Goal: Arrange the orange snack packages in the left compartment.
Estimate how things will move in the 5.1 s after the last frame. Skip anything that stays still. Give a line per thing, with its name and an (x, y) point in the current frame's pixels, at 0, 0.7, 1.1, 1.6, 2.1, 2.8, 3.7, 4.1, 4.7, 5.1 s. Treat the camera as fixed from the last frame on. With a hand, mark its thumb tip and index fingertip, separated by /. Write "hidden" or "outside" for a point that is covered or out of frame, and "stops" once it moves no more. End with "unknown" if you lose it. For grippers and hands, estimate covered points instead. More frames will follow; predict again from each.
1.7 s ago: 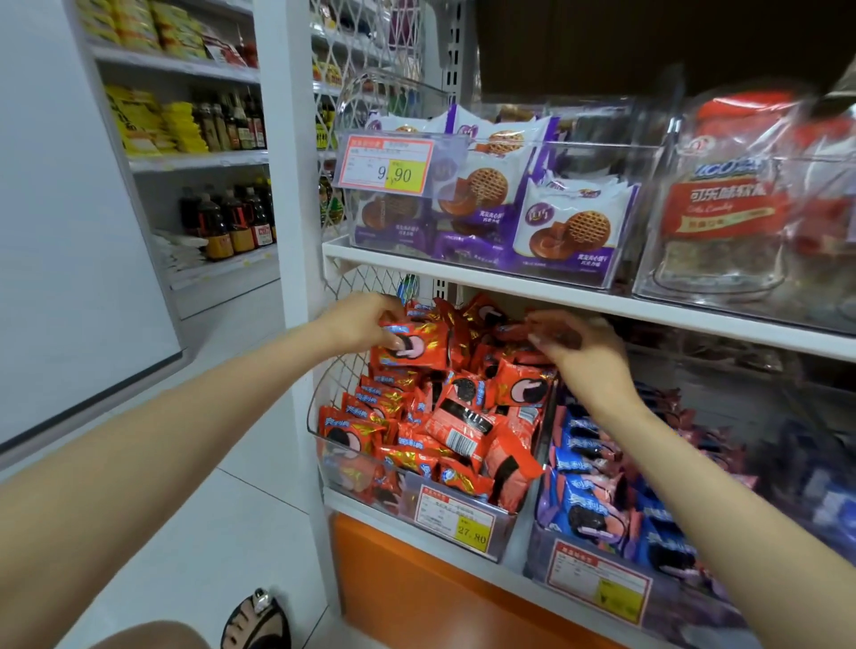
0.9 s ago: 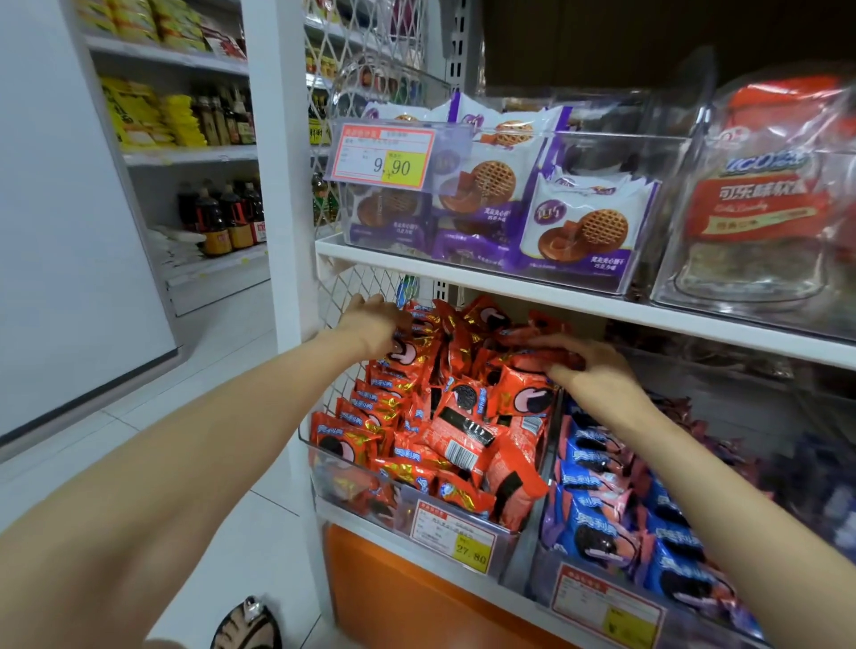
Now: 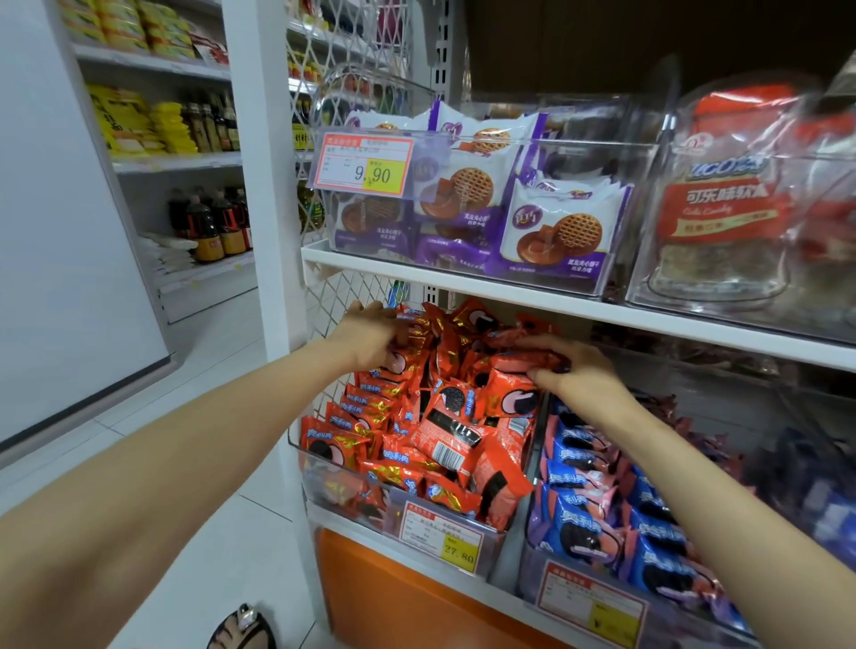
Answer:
orange cookie packet: (523, 360) (492, 370) (390, 363) (387, 370) (391, 376) hidden hidden hidden hidden hidden
orange cookie packet: (512, 397) (512, 397) (509, 394) (509, 394) (490, 371) (462, 381) (376, 384) (367, 388) stops
orange cookie packet: hidden hidden hidden hidden hidden hidden (487, 367) (487, 367) (493, 360) (472, 378)
left hand: (403, 357)/(404, 335) (494, 351)/(481, 359) (383, 355)/(389, 329) (387, 359)/(395, 334) (443, 322)/(439, 324) (462, 395)/(461, 365) (377, 377)/(382, 356) (405, 356)/(409, 336) (486, 337)/(481, 327) (462, 365)/(460, 344)
right hand: (527, 370)/(509, 339) (518, 379)/(519, 346) (520, 395)/(510, 359) (517, 393)/(512, 356) (497, 375)/(506, 343) (476, 382)/(476, 365) (526, 390)/(516, 370) (529, 371)/(517, 357) (515, 366)/(519, 346) (492, 372)/(500, 356)

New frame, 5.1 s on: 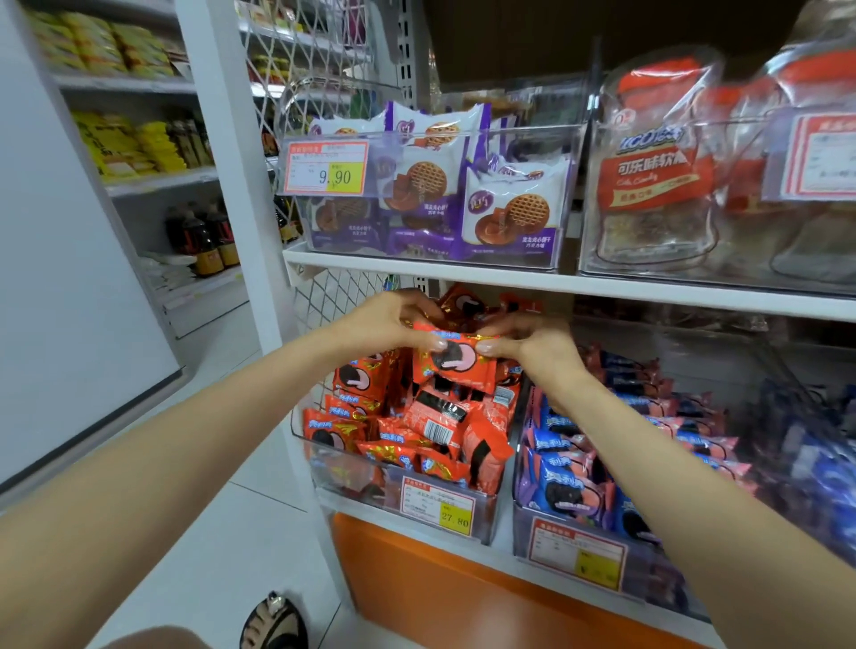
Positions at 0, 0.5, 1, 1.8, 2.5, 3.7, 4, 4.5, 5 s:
orange cookie packet: (455, 357) (354, 388) (355, 382) hidden hidden hidden hidden hidden hidden
orange cookie packet: (436, 418) (436, 418) (436, 418) (435, 400) (416, 376) (343, 401) (350, 400) (347, 397) (350, 390)
orange cookie packet: (486, 446) (486, 446) (486, 446) (486, 446) (486, 446) (484, 453) (485, 431) (464, 389) (445, 392)
left hand: (444, 346)/(441, 327) (346, 386)/(356, 362) (347, 367)/(349, 349) (424, 364)/(414, 388) (416, 389)/(424, 353) (340, 389)/(354, 363) (322, 386)/(339, 385) (305, 418)/(352, 406) (322, 419)/(354, 420)
right hand: (474, 350)/(478, 335) (476, 354)/(468, 350) (478, 350)/(468, 351) (438, 417)/(449, 388) (423, 370)/(427, 356) (491, 443)/(459, 434) (504, 413)/(481, 406) (485, 381)/(483, 369) (462, 377)/(469, 368)

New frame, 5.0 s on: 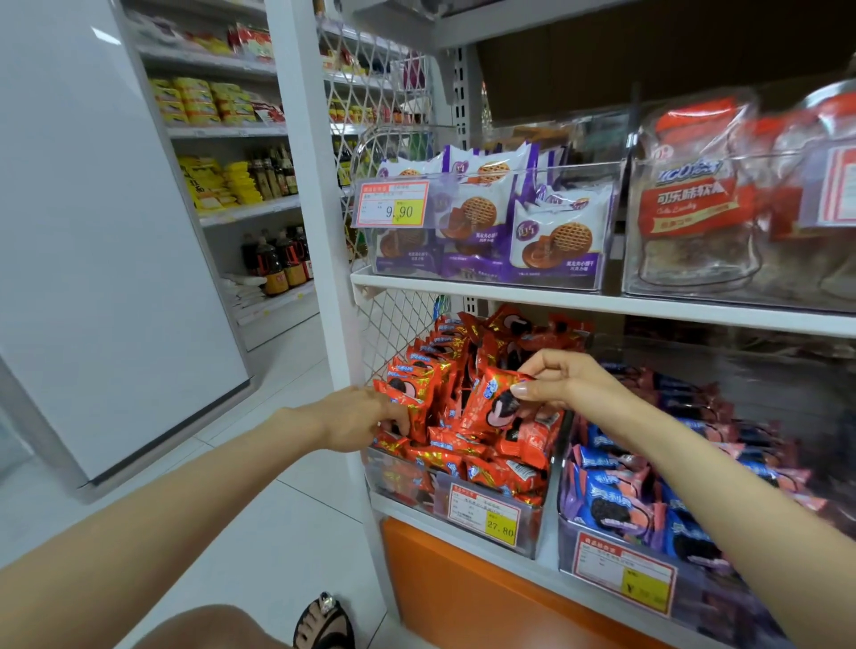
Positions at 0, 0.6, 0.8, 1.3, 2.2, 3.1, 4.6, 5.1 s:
orange cookie packet: (492, 404) (493, 403) (494, 403) (477, 394) (387, 414) (399, 404) hidden (344, 418)
orange cookie packet: hidden hidden hidden hidden hidden hidden (468, 341) (469, 319)
left hand: (378, 425)/(406, 428) (389, 385)/(401, 365) (391, 390)/(410, 370) (392, 373)/(404, 365) (382, 449)/(383, 415) (402, 411)/(385, 390) (422, 391)/(419, 362) (424, 370)/(410, 348)
right hand: (509, 391)/(515, 383) (509, 393)/(515, 386) (508, 392)/(514, 387) (481, 375)/(480, 380) (398, 409)/(394, 399) (422, 392)/(421, 395) (495, 325)/(474, 323) (476, 303)/(486, 301)

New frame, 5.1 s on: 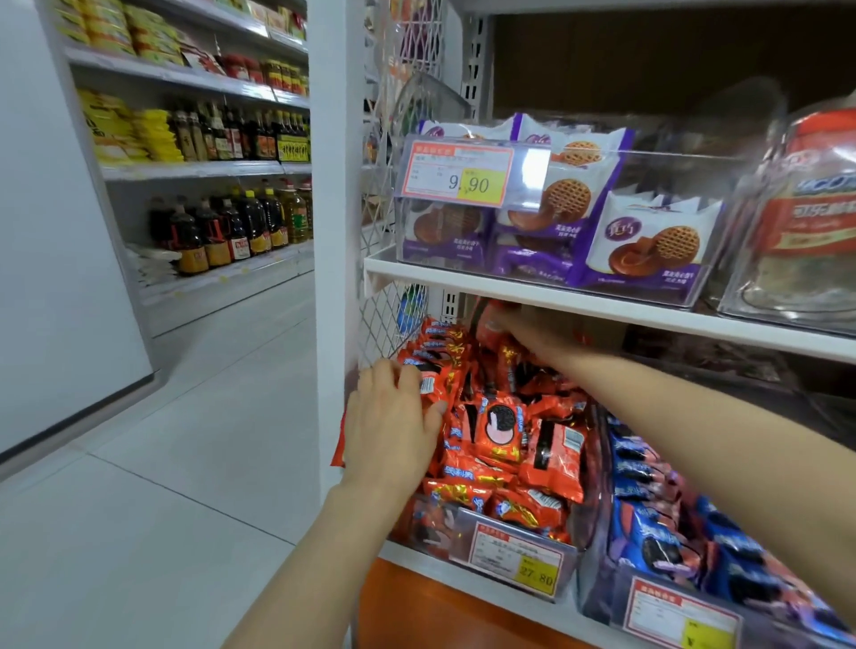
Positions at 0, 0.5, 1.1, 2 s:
orange cookie packet: hidden hidden (559, 403) (566, 437)
orange cookie packet: (492, 325) (446, 343) stops
left hand: (444, 383)/(421, 355) (437, 392)/(418, 358) (454, 401)/(447, 378) (468, 377)/(462, 364)
right hand: (485, 307)/(492, 306) (491, 333)/(484, 325) (546, 398)/(544, 381) (509, 343)/(505, 311)

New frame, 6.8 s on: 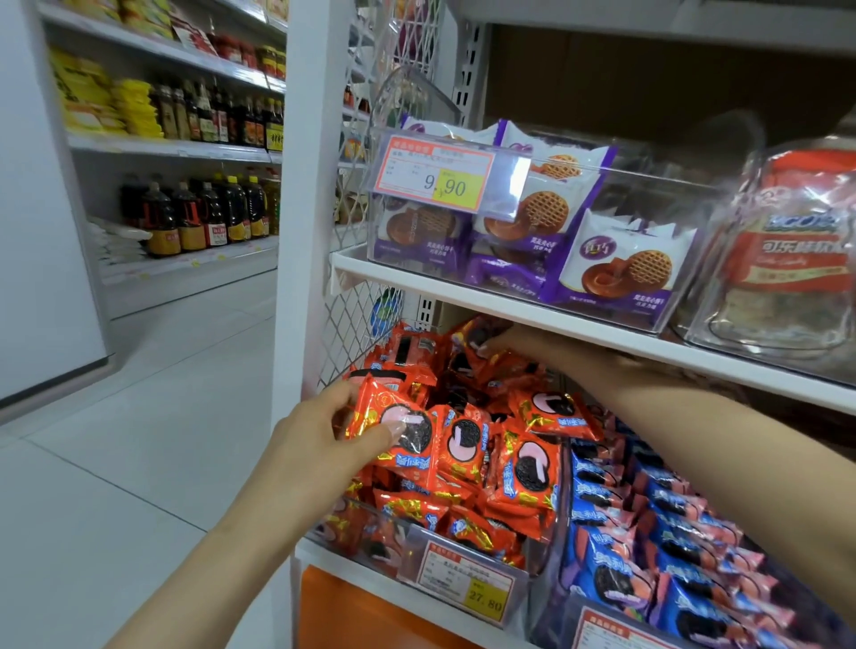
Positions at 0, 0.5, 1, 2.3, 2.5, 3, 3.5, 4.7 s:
orange cookie packet: (524, 471) (524, 471) (524, 471) (533, 474) (531, 495) stops
orange cookie packet: (397, 431) (392, 423) (346, 382) (359, 354) stops
orange cookie packet: (463, 442) (463, 442) (463, 442) (463, 442) (463, 442) (475, 403) (412, 414) (433, 394)
orange cookie packet: hidden hidden hidden hidden hidden (461, 447) (461, 447) (480, 406)
orange cookie packet: hidden (458, 364) (397, 345) hidden hidden hidden hidden hidden
left hand: (412, 414)/(402, 388) (398, 411)/(384, 389) (348, 371)/(326, 387) (374, 377)/(346, 364) (374, 377)/(348, 362) (448, 415)/(430, 407) (408, 411)/(387, 397) (430, 401)/(414, 392)

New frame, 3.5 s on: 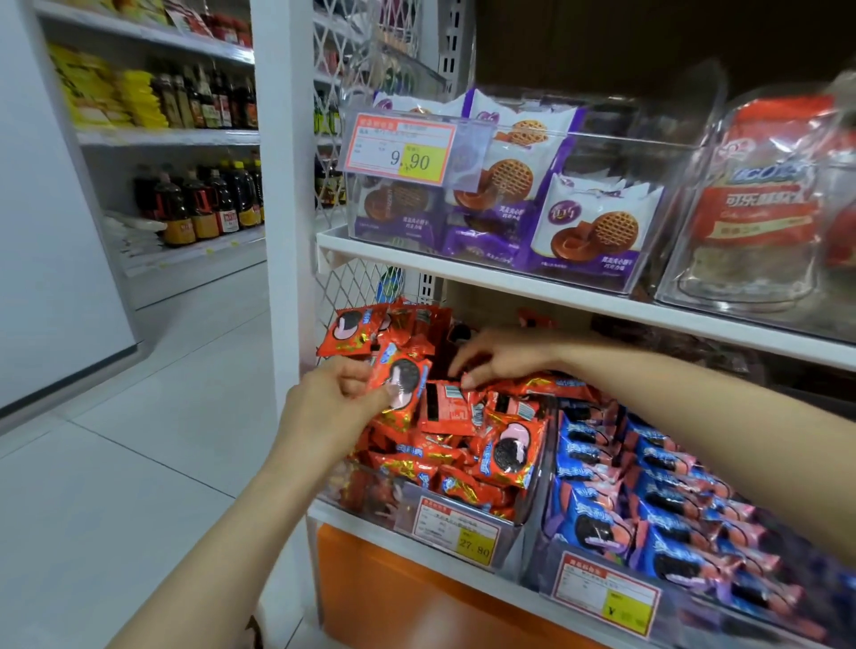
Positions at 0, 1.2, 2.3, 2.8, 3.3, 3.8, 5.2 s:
orange cookie packet: (399, 381) (417, 362) (351, 434) (357, 427) (358, 418) (385, 386) (367, 406)
orange cookie packet: (448, 408) (467, 373) (367, 485) (379, 476) (383, 467) (426, 423) (466, 330)
left hand: (396, 380)/(377, 368) (416, 369)/(403, 362) (352, 466)/(358, 424) (364, 453)/(371, 412) (370, 444)/(371, 403) (404, 412)/(392, 376) (379, 406)/(349, 386)
right hand: (461, 382)/(449, 375) (482, 380)/(477, 362) (454, 394)/(451, 376) (453, 398)/(439, 384) (459, 380)/(444, 368) (440, 424)/(428, 394) (467, 342)/(470, 325)

